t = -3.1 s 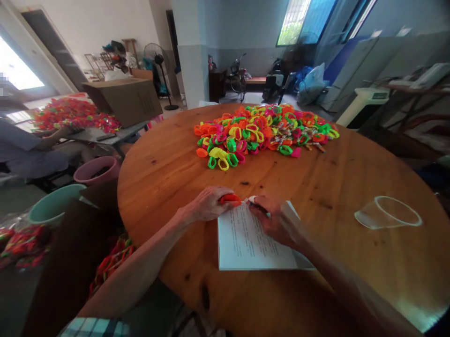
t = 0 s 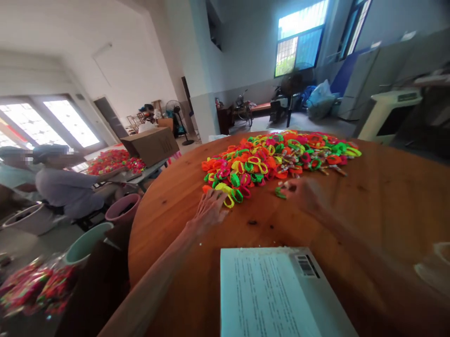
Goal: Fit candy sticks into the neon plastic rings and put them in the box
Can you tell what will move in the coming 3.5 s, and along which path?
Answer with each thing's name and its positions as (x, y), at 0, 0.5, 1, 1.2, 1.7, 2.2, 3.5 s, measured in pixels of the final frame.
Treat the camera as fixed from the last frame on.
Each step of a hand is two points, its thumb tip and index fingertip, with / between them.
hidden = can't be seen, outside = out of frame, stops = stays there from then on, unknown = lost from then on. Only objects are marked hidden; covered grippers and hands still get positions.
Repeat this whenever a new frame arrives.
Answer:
yellow plastic ring: (228, 200) (230, 218) (234, 240) (236, 246) (236, 250) (234, 250) (233, 247)
green plastic ring: (281, 192) (277, 196) (274, 200) stops
wrapped candy stick: (287, 186) (213, 180) (258, 244) (262, 257) (261, 256) (256, 253) (254, 253)
right hand: (276, 190)/(286, 200) (208, 173)/(217, 181) (262, 257)/(263, 265) (265, 263)/(264, 269) (262, 264)/(263, 269) (258, 264)/(255, 265) (268, 276)/(266, 282)

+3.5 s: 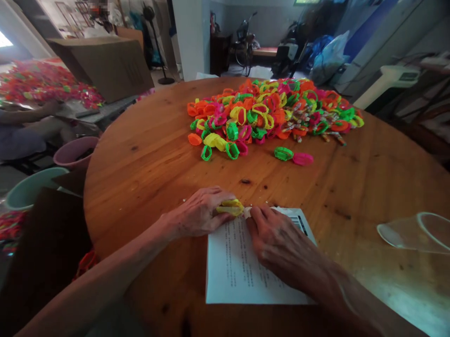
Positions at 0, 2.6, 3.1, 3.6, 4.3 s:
green plastic ring: (283, 154) (283, 154) (249, 168) (220, 180) (227, 198)
wrapped candy stick: hidden hidden (302, 143) (258, 165) (259, 221)
left hand: (235, 215)/(237, 209) (245, 176)/(252, 159) (274, 156)/(269, 155) (223, 180)/(226, 183) (226, 200)/(230, 194)
right hand: (260, 233)/(257, 238) (296, 140)/(299, 141) (302, 142)/(299, 146) (266, 181)/(258, 181) (258, 226)/(254, 228)

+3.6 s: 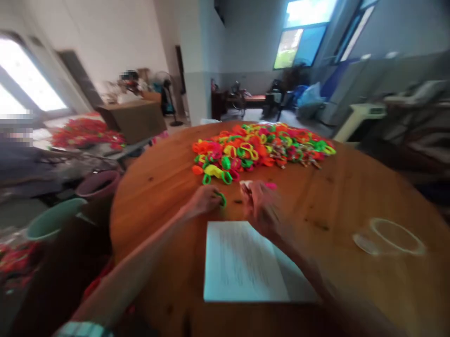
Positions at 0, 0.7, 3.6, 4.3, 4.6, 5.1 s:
green plastic ring: (221, 199) (227, 212) hidden hidden hidden hidden
pink plastic ring: (271, 186) (271, 186) (282, 183) (246, 195) (245, 207) (232, 219)
wrapped candy stick: (245, 186) (253, 232) hidden hidden hidden hidden
wrapped candy stick: hidden hidden (289, 195) (276, 204) (260, 223) (255, 225)
left hand: (225, 200)/(228, 203) (227, 215)/(231, 212) (284, 184)/(274, 186) (251, 196)/(249, 192) (249, 205)/(246, 198) (235, 225)/(242, 218)
right hand: (251, 197)/(248, 198) (252, 235)/(250, 239) (296, 203)/(291, 202) (278, 207)/(279, 215) (260, 229)/(260, 235) (255, 234)/(256, 238)

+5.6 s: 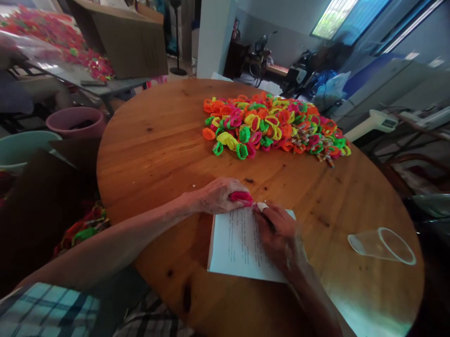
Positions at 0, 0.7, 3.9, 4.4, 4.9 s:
green plastic ring: (218, 149) (218, 149) (217, 156) (224, 168) (227, 166)
orange plastic ring: hidden hidden (286, 159) (282, 164) (278, 170)
left hand: (243, 203)/(245, 203) (250, 202)/(250, 201) (224, 158)/(226, 154) (235, 180)/(243, 174) (225, 173)/(237, 158)
right hand: (258, 215)/(256, 212) (263, 225)/(257, 226) (284, 160)/(289, 169) unknown

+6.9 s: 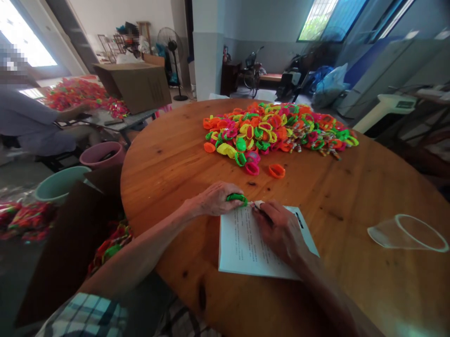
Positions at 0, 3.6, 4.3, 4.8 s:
pink plastic ring: (252, 169) (243, 174) (243, 183) (235, 178)
left hand: (242, 203)/(242, 205) (92, 215)/(90, 207) (256, 183)/(250, 189) (246, 168)/(239, 176)
right hand: (256, 210)/(255, 214) (230, 182)/(238, 189) (258, 198)/(253, 203) (274, 173)/(273, 174)

